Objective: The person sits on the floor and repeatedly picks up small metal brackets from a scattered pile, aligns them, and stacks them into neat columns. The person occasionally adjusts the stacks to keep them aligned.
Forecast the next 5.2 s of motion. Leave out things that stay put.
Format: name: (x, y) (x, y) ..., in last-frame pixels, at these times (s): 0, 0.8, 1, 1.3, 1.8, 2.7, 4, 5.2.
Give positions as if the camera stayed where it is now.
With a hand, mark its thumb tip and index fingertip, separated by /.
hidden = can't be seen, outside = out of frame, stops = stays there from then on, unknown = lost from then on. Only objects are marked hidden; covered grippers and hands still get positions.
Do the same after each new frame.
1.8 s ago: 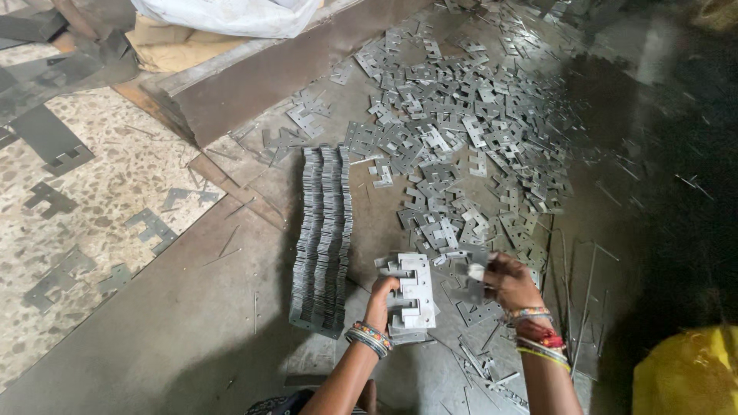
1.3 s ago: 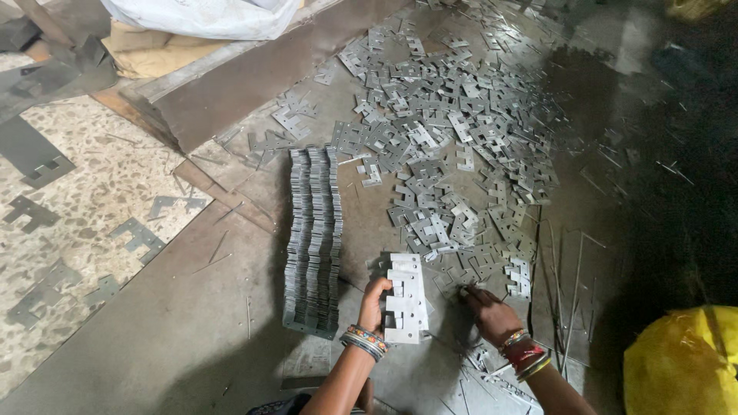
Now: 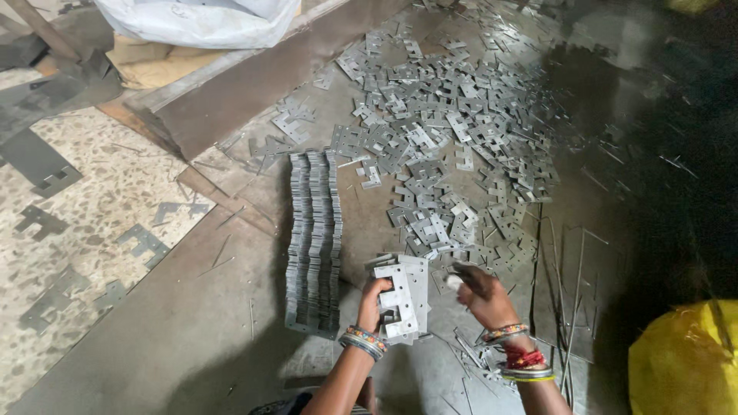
stack of E-shaped metal plates: (401, 299) (377, 297) (380, 301) (440, 334) (418, 365) (408, 338) (410, 344) (308, 352)
left hand: (386, 282)/(392, 280) (376, 277)/(375, 269) (392, 288)/(381, 268) (435, 361)/(436, 306) (415, 398)/(410, 340) (378, 287)/(388, 287) (379, 344)/(402, 304) (292, 377)/(258, 313)
right hand: (461, 292)/(454, 267) (406, 342)/(403, 316) (441, 407)/(434, 376) (437, 377)/(468, 329) (421, 385)/(431, 339) (400, 360)/(450, 319) (413, 366)/(427, 324) (336, 372)/(341, 324)

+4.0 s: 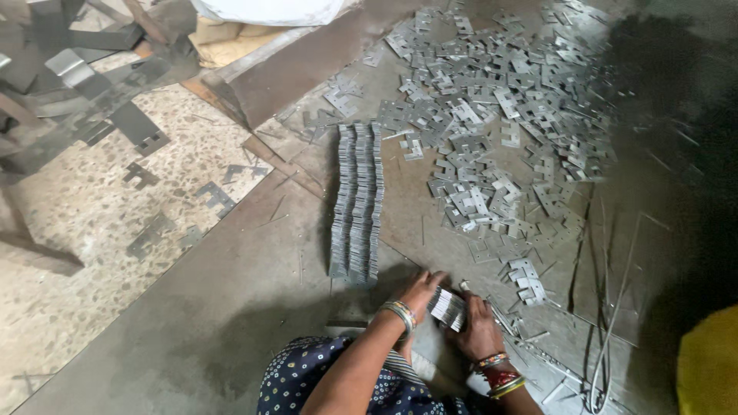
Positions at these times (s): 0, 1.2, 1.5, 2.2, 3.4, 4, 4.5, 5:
stack of E-shaped metal plates: (449, 309) (353, 302) (357, 292) (360, 272) (364, 254) stops
second stack of E-shaped metal plates: hidden hidden hidden hidden hidden (474, 294) (464, 283) (453, 271)
shiny E-shaped metal plate: hidden hidden hidden hidden hidden (529, 274) (492, 284) hidden
left hand: (419, 308)/(443, 273) (340, 322)/(314, 265) (342, 311)/(317, 256) (354, 295)/(321, 241) (469, 267)/(453, 240) (458, 249)/(473, 267) (453, 261)/(456, 259) (456, 259)/(457, 253)
right hand: (449, 329)/(466, 291) (378, 323)/(385, 281) (378, 315)/(388, 273) (379, 298)/(398, 256) (534, 277)/(541, 264) (523, 283)/(532, 262) (518, 272)/(518, 265) (499, 283)/(491, 256)

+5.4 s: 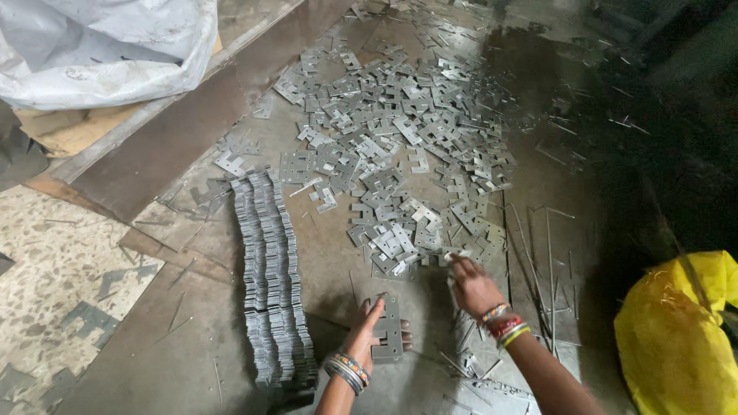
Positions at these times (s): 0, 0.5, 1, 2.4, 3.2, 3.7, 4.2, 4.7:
grey E-shaped metal plate: hidden hidden hidden (455, 250) (430, 292) (422, 291) hidden hidden
left hand: (380, 301)/(391, 305) (386, 305)/(395, 306) (379, 293)/(406, 303) (374, 295)/(388, 288) (375, 295)/(382, 293) (366, 297)/(380, 301) (397, 316)/(382, 293) (359, 293)/(385, 295)
right hand: (454, 282)/(452, 261) (449, 303)/(450, 285) (478, 314)/(458, 287) (458, 280)/(464, 256) (444, 299)/(448, 295) (423, 307)/(429, 296) (458, 301)/(464, 291) (453, 297)/(448, 278)

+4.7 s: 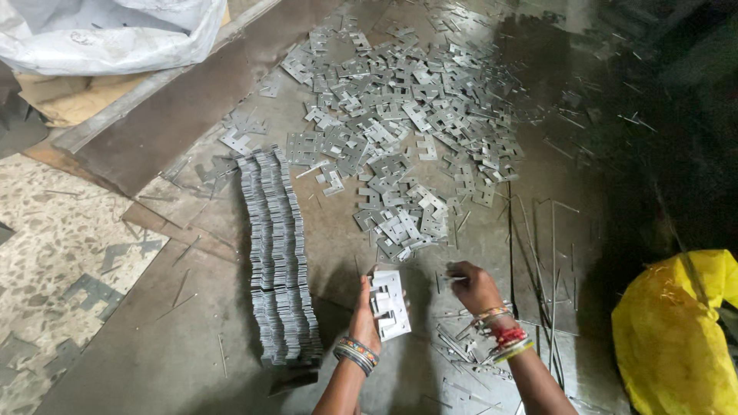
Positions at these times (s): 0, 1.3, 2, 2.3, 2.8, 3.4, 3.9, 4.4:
second stack of E-shaped metal plates: (389, 304) (375, 298) (372, 308) (375, 308) (375, 313) (375, 315) (380, 317) (383, 316)
grey E-shaped metal plate: hidden hidden (434, 276) (426, 288) hidden hidden hidden hidden
left hand: (364, 280)/(389, 283) (349, 286)/(368, 278) (344, 281)/(369, 280) (347, 278)/(375, 280) (344, 280)/(380, 285) (351, 280)/(385, 290) (354, 280)/(382, 289) (361, 280)/(380, 282)
right hand: (455, 287)/(451, 269) (401, 214)/(424, 190) (453, 278)/(456, 258) (442, 277)/(441, 270) (420, 251)/(428, 239) (465, 292)/(444, 279) (456, 283)/(434, 264) (456, 298)/(433, 279)

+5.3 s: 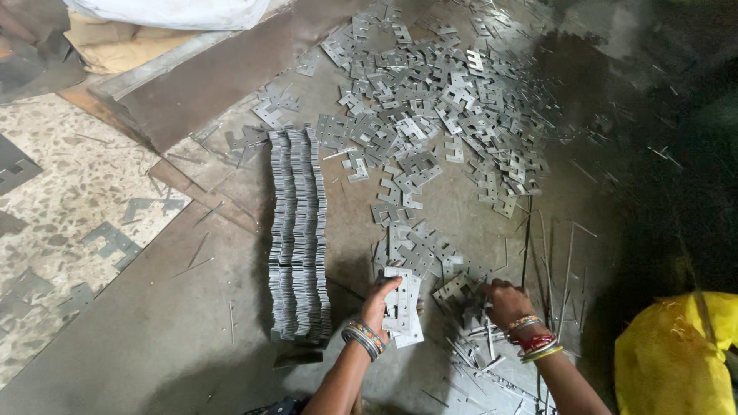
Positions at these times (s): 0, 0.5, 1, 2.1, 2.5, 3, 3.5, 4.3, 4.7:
dark E-shaped metal plate: (459, 293) (601, 273) (601, 273) (601, 273) (601, 273) (601, 273) (601, 273) hidden hidden
left hand: (397, 277)/(407, 280) (380, 265)/(413, 277) (385, 266)/(409, 281) (397, 273)/(407, 282) (390, 272)/(413, 290) (388, 272)/(409, 287) (398, 271)/(408, 281) (384, 361)/(388, 330) unknown
right hand: (490, 308)/(479, 290) (472, 293)/(459, 279) (474, 302)/(456, 278) (472, 298)/(472, 280) (476, 283)/(480, 263) (452, 293)/(460, 270) (471, 299)/(475, 290) (387, 317)/(399, 286) (360, 310)/(373, 273)

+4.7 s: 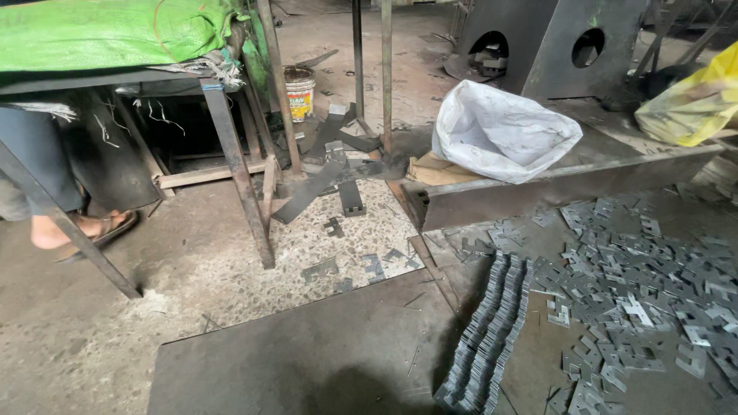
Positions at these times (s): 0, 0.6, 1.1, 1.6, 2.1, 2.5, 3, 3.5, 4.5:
stack of E-shaped metal plates: (470, 378) (470, 378) (470, 378) (470, 378) (470, 378) (470, 378) (474, 389) (474, 393) (476, 396)
right hand: (514, 414)/(540, 391) outside/(559, 400) outside outside outside outside outside/(506, 407) outside outside

